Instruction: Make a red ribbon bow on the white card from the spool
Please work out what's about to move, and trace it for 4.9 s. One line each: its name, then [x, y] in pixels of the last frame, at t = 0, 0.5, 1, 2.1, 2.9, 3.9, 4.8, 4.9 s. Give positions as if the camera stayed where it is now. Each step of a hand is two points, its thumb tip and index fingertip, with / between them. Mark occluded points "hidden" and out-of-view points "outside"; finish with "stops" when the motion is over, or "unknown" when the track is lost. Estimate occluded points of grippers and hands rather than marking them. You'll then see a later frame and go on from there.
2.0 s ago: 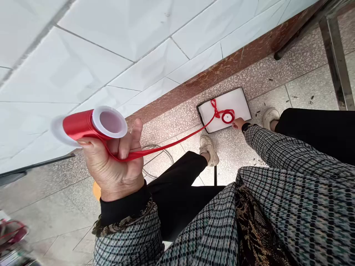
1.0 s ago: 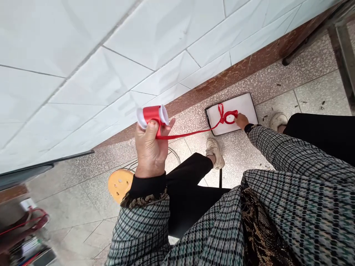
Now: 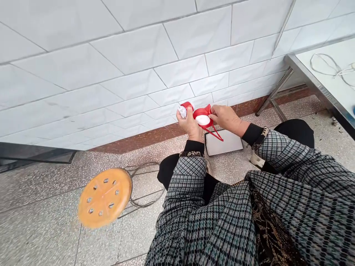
white plastic spool wound with red ribbon: [186, 110] [188, 109] [193, 108] [196, 108] [195, 104] [196, 105] stops
flat red ribbon roll with white core: [203, 117] [203, 117] [208, 118] [207, 118] [208, 120] stops
left hand: [189, 105]/[182, 107] [190, 103]/[188, 106] [195, 103]/[190, 105] [194, 103]/[196, 109] [198, 102]/[192, 101] [198, 103]/[195, 104] stops
right hand: [210, 115]/[212, 114] [213, 111]/[211, 114] [217, 111]/[217, 112] [220, 111]/[214, 111] [220, 113]/[218, 116] [215, 119]/[218, 117] [219, 119]/[218, 122] [218, 120]/[218, 122]

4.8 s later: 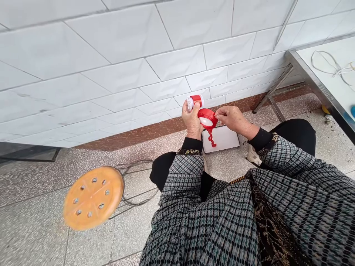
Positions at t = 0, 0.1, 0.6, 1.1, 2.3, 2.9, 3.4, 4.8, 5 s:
white plastic spool wound with red ribbon: [195, 101] [195, 101] [199, 101] [198, 102] [205, 103] [203, 103] [204, 104] [208, 105] [209, 101]
flat red ribbon roll with white core: [207, 119] [207, 119] [208, 119] [209, 121] [211, 123] [210, 122] [211, 122] [225, 125] [225, 125]
left hand: [198, 99]/[191, 99] [198, 99]/[191, 99] [201, 100]/[195, 99] [202, 100]/[195, 98] [207, 104]/[202, 102] [205, 103]/[200, 100] [206, 104]/[201, 101] [211, 105]/[206, 100] [213, 103]/[206, 96]
right hand: [217, 117]/[216, 119] [216, 117]/[216, 119] [214, 120]/[220, 115] [215, 121]/[217, 117] [217, 122]/[224, 119] [218, 120]/[221, 122] [218, 119]/[221, 122] [212, 101]/[216, 108] [210, 94]/[213, 103]

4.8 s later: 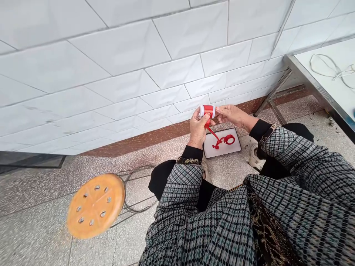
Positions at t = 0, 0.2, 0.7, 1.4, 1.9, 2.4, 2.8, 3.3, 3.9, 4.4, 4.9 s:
white plastic spool wound with red ribbon: [207, 111] [209, 107] [219, 100] [228, 98] [225, 101] [224, 103] [223, 99] [224, 105] stops
left hand: [210, 112]/[206, 106] [212, 109]/[205, 102] [225, 101]/[218, 97] [228, 107]/[227, 112] [223, 109]/[217, 103] [229, 110]/[220, 97] [228, 102]/[220, 98] [228, 112]/[221, 97] [228, 111]/[221, 100] [230, 111]/[221, 98] [230, 114]/[225, 102]
right hand: [211, 107]/[215, 114] [209, 100]/[212, 109] [218, 93]/[220, 99] [227, 94]/[231, 94] [227, 97]/[228, 95] [226, 97]/[228, 98] [220, 98]/[226, 102] [225, 101]/[228, 101] [226, 102]/[227, 101] stops

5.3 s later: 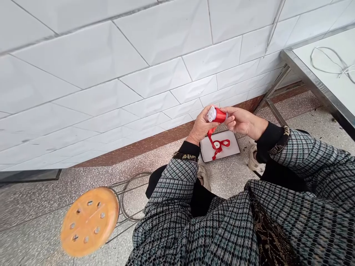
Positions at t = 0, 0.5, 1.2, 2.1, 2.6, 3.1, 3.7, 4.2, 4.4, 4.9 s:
white plastic spool wound with red ribbon: [217, 115] [218, 108] [218, 113] [217, 110] [224, 107] [222, 110] [218, 112] [221, 116] [218, 113] [221, 116]
left hand: [223, 125]/[217, 107] [222, 115]/[217, 108] [224, 121]/[220, 104] [222, 116]/[218, 112] [223, 118]/[216, 121] [224, 117]/[217, 106] [221, 119]/[216, 106] [225, 124]/[219, 109] [222, 118]/[217, 111] [225, 122]/[219, 108]
right hand: [218, 110]/[220, 111] [216, 104]/[221, 110] [219, 107]/[219, 107] [214, 111]/[217, 114] [223, 101]/[225, 101] [223, 105]/[224, 104] [216, 112]/[219, 114] [221, 111]/[221, 111] [218, 113]/[220, 114] [222, 112]/[222, 110]

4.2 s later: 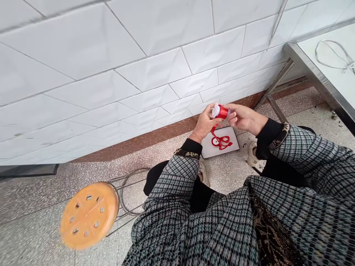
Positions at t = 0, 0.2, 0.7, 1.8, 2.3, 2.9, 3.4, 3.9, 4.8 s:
left hand: [226, 120]/[219, 105] [223, 114]/[217, 106] [225, 118]/[219, 103] [227, 118]/[217, 99] [224, 113]/[218, 105] [224, 115]/[222, 106] [226, 119]/[222, 111] [222, 114]/[221, 113] [226, 115]/[221, 107]

